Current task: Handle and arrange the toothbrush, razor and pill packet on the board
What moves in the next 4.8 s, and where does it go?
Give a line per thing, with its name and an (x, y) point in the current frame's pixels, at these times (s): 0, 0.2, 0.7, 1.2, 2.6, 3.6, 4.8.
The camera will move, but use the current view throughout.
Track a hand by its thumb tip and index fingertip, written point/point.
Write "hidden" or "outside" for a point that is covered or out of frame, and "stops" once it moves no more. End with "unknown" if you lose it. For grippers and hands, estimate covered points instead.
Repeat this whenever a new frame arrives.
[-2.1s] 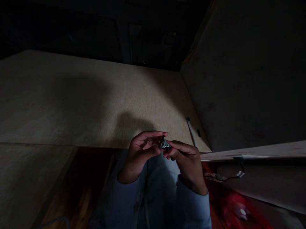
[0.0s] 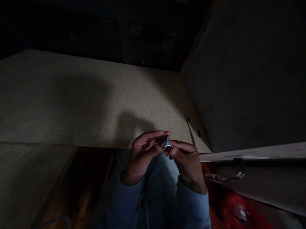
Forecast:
left hand: (163, 147)/(163, 133) (164, 149)/(164, 134) (163, 151)/(166, 137) (165, 153)/(165, 136) (163, 150)/(165, 140) (164, 153)/(164, 139) (163, 151)/(163, 136)
right hand: (170, 150)/(169, 142) (174, 149)/(169, 146) stops

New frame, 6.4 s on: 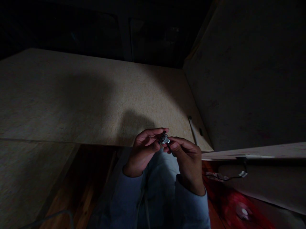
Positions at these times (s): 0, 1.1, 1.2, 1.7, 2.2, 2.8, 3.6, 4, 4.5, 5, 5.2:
silver and black razor: (165, 140) (164, 137) (164, 137) (163, 134) (165, 135) (165, 135) (162, 133) (155, 133) (172, 127) (186, 122) (187, 121)
left hand: (161, 146)/(160, 132) (165, 141)/(163, 130) (165, 140)/(163, 131) (163, 136)/(161, 128) (163, 137)/(161, 127) (163, 137)/(161, 127) (154, 132)/(151, 124) (146, 130)/(144, 124) (143, 128)/(140, 122) (145, 130)/(144, 124) (145, 130)/(144, 124)
right hand: (169, 142)/(167, 139) (168, 139)/(163, 137) (167, 140)/(163, 137) (167, 136)/(162, 134) (170, 135)/(165, 134) (170, 137)/(165, 135) (166, 142)/(164, 138) (160, 142)/(158, 138) (175, 134)/(175, 133) (188, 127)/(186, 127) (186, 125)/(187, 127)

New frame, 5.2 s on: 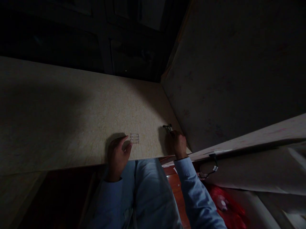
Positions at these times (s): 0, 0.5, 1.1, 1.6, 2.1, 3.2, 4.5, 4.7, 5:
small dark razor blade cartridge: hidden hidden (181, 137) (171, 141) (152, 143) (151, 146) hidden hidden hidden
small clear plastic case: (134, 138) (134, 138) (140, 138) (152, 141) (149, 145) (149, 147) hidden hidden hidden
left hand: (130, 143)/(129, 137) (131, 143)/(129, 136) (142, 142)/(141, 134) (155, 147)/(156, 137) (152, 151)/(152, 138) (152, 150)/(152, 138) (148, 146)/(151, 141) stops
right hand: (168, 134)/(169, 135) (177, 136)/(174, 135) (180, 141)/(179, 141) (174, 142)/(171, 141) (156, 147)/(152, 144) (157, 146)/(153, 144) (177, 138)/(179, 137) (177, 138)/(179, 140) (179, 137)/(180, 138)

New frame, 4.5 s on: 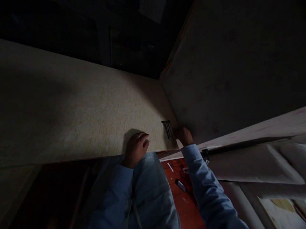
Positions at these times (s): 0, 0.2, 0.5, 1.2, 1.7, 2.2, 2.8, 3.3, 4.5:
left hand: (148, 140)/(151, 136) (147, 140)/(150, 137) (147, 140)/(150, 137) (145, 137)/(148, 136) (144, 138)/(147, 138) (143, 138)/(143, 138) (143, 137)/(143, 137) (117, 131)/(118, 131) (114, 134)/(118, 132)
right hand: (174, 134)/(176, 133) (175, 134)/(176, 136) (177, 133)/(177, 134) (153, 150)/(148, 147) (153, 149)/(148, 146) (151, 145)/(149, 142) (151, 146)/(148, 144) (151, 146)/(149, 144) (148, 137)/(151, 141)

